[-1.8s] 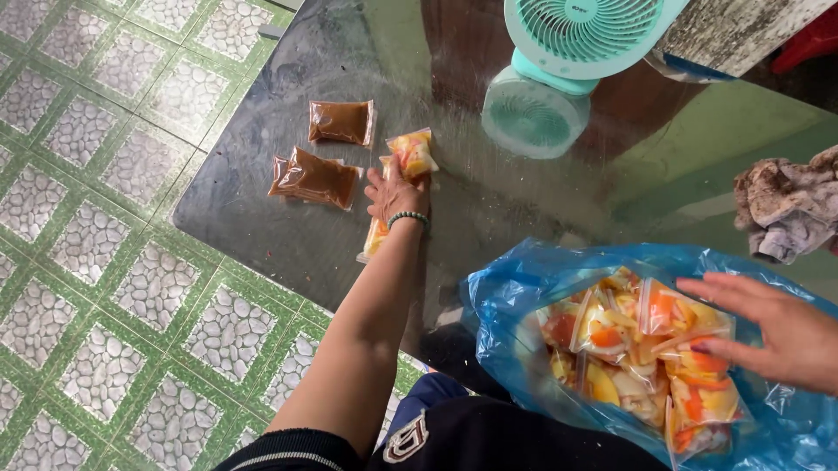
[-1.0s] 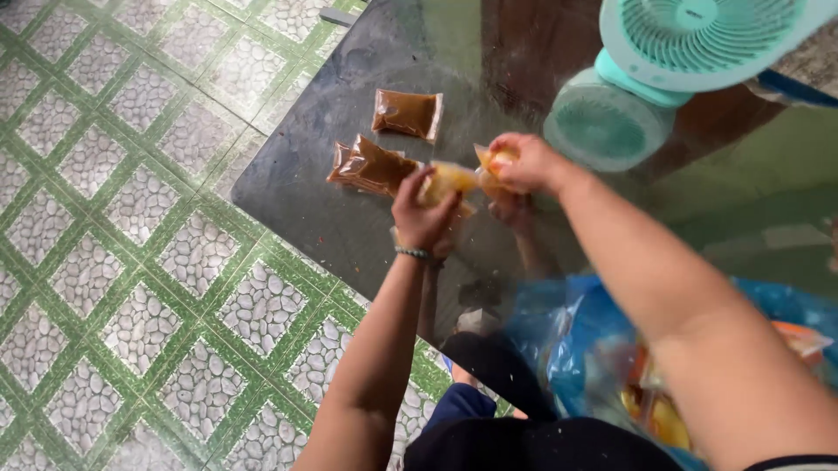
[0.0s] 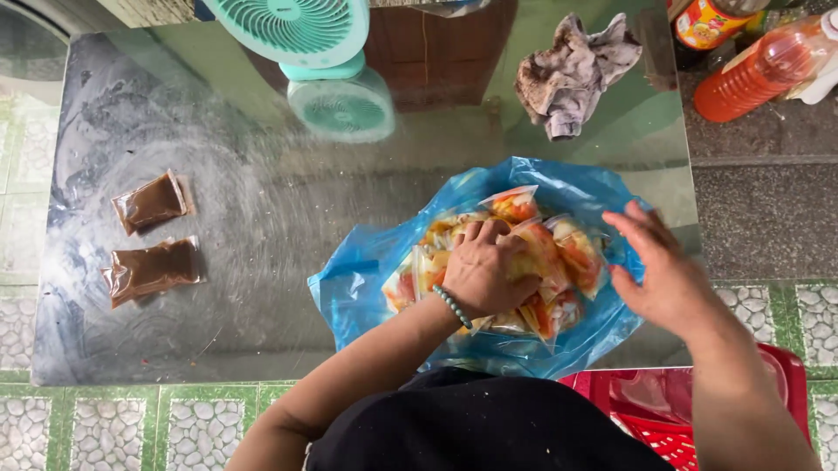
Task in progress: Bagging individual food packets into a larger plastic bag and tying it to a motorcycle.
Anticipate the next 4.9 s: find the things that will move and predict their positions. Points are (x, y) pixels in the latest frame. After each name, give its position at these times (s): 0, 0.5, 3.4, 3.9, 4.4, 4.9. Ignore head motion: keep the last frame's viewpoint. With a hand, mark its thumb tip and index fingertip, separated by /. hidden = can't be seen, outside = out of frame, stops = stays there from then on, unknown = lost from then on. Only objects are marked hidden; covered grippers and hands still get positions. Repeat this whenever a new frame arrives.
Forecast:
blue plastic bag: (491, 268) (526, 262) hidden hidden hidden (592, 263)
bunch of brown sauce packets: (155, 256) (155, 256) (151, 218) (177, 199) (163, 203) (196, 177)
left hand: (535, 287)/(529, 245) (365, 316)/(329, 287) (177, 252)/(164, 223) (188, 221)/(181, 193) (186, 227)/(174, 202) (225, 219)/(218, 168)
right hand: (606, 275)/(606, 216) (694, 194)/(700, 188) unknown

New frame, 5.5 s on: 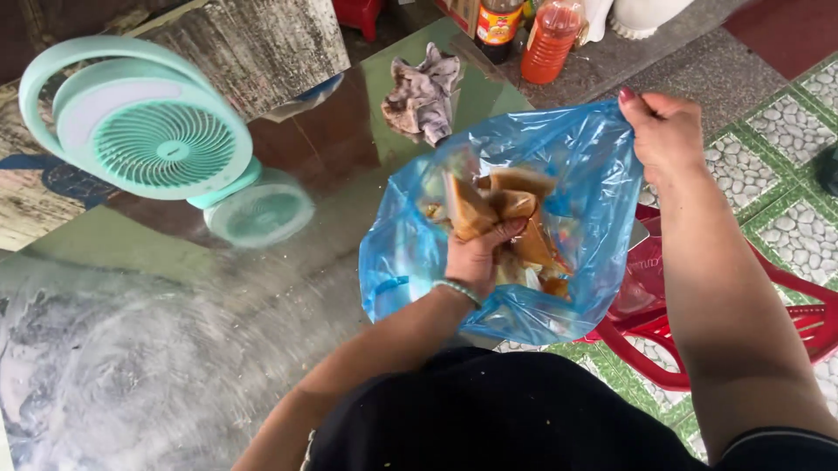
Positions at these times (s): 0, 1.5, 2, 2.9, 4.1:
blue plastic bag: (511, 229) (564, 204) (608, 189) (545, 214) (523, 235)
left hand: (517, 230)/(503, 200) (437, 165)/(429, 206) (587, 199)/(515, 153) (601, 173)/(544, 106) (500, 258)/(477, 190)
right hand: (623, 94)/(621, 110) (720, 103)/(724, 103) (723, 14)/outside (593, 152)/(575, 148) (585, 177)/(557, 189)

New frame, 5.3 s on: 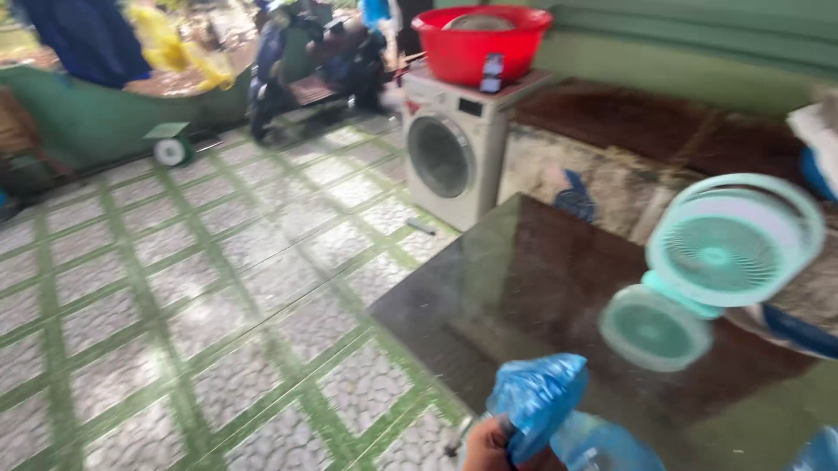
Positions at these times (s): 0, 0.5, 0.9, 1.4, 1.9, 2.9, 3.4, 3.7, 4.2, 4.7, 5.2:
blue plastic bag: hidden (302, 317) (239, 222) (251, 161) (303, 115) (361, 63) (369, 30) (376, 26) (386, 17) (386, 5) (382, 12)

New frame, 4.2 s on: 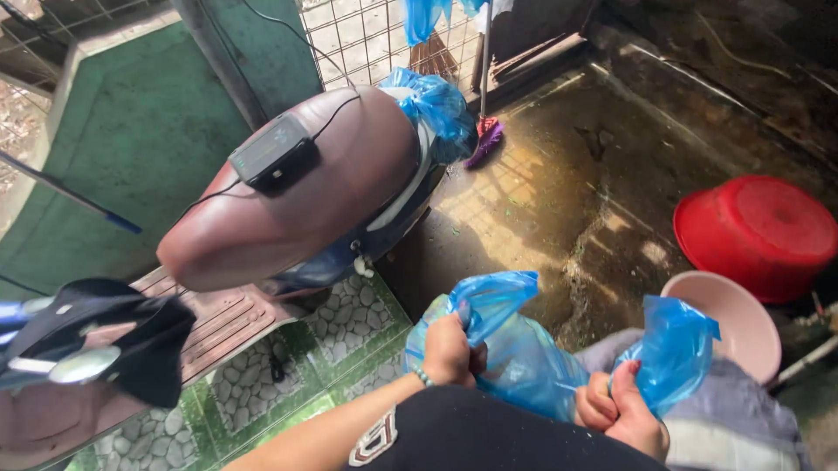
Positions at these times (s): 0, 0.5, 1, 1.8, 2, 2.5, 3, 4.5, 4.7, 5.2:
blue plastic bag: (524, 360) (518, 154) (484, 112) (483, 105) (480, 120) (473, 131) (474, 134) (466, 114) (460, 103) (452, 81)
left hand: (464, 316)/(466, 337) (459, 169)/(463, 174) (448, 146)/(456, 143) (473, 166)/(479, 164) (454, 190)/(463, 187) (419, 201)/(415, 195) (429, 191)/(421, 193) (405, 112)/(414, 122) (408, 110)/(415, 119) (417, 79)/(419, 86)
right hand: (631, 364)/(611, 415) (578, 105)/(579, 141) (514, 78)/(534, 91) (472, 62)/(492, 59) (457, 63)/(472, 64) (431, 108)/(414, 125) (435, 130)/(424, 157) (455, 96)/(442, 113) (425, 81)/(419, 84) (373, 88)/(377, 93)

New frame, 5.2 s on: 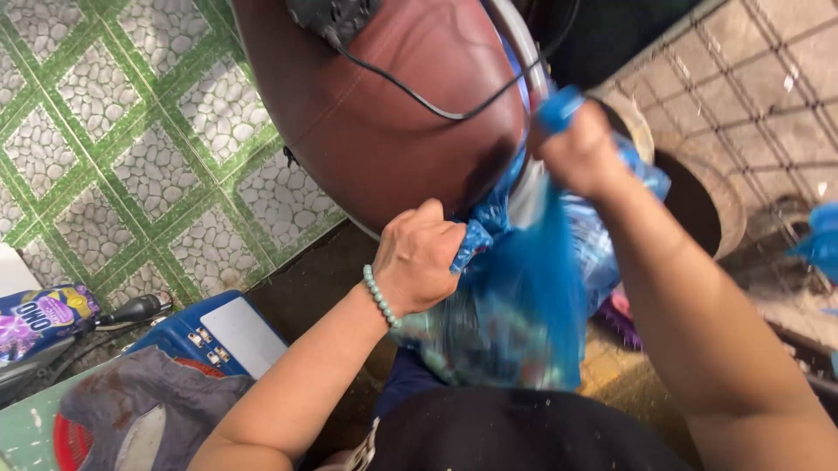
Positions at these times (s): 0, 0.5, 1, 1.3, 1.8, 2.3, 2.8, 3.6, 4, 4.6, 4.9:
blue plastic bag: (498, 314) (476, 311) (477, 308) (484, 318) (458, 326) (475, 330) (480, 317) (474, 324) (458, 318) (472, 303) (468, 318)
left hand: (479, 239)/(464, 243) (492, 255)/(484, 206) (489, 233)/(476, 231) (476, 240)/(492, 229) (494, 228)/(493, 236) (489, 230)/(491, 229) (404, 232)/(407, 252) (454, 247)/(434, 250) (450, 230)/(435, 233) (425, 251)/(420, 261) (435, 248)/(458, 234)
right hand: (535, 134)/(531, 145) (408, 224)/(411, 201) (522, 215)/(506, 197) (499, 207)/(498, 202) (461, 295)/(488, 253) (510, 252)/(503, 245) (541, 283)/(528, 277) (483, 274)/(481, 271) (458, 151)/(482, 180) (510, 245)/(531, 250) (515, 277)/(507, 272)

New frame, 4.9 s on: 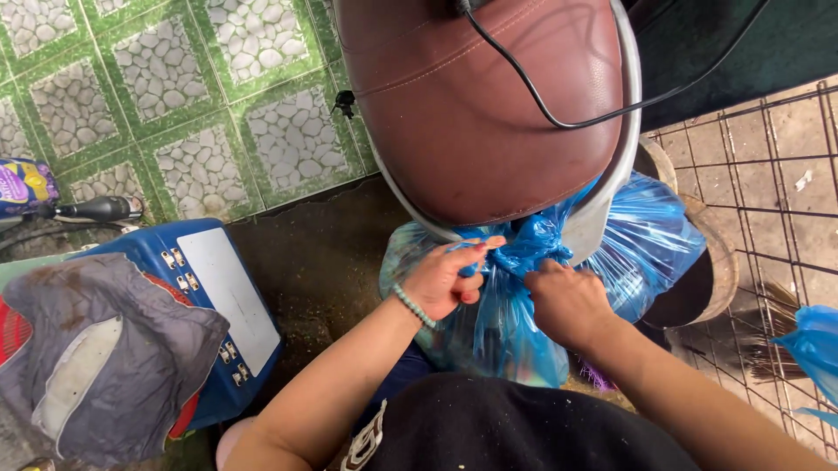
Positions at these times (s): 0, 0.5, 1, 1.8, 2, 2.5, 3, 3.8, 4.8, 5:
blue plastic bag: (487, 327) (491, 322) (491, 324) (481, 331) (479, 330) (479, 330) (475, 329) (476, 322) (465, 317) (463, 314)
left hand: (478, 250)/(501, 242) (504, 286)/(498, 279) (494, 268)/(492, 247) (502, 262)/(506, 269) (503, 265)/(502, 275) (495, 272)/(501, 277) (488, 272)/(488, 272) (468, 265)/(452, 257) (455, 252)/(435, 254) (455, 254)/(437, 255)
right hand: (542, 299)/(534, 292) (498, 265)/(491, 265) (501, 251)/(505, 246) (511, 282)/(510, 259) (507, 278)/(505, 259) (509, 278)/(502, 263) (501, 266)/(508, 262) (508, 276)/(513, 267) (472, 327)/(519, 293) (453, 315)/(506, 294)

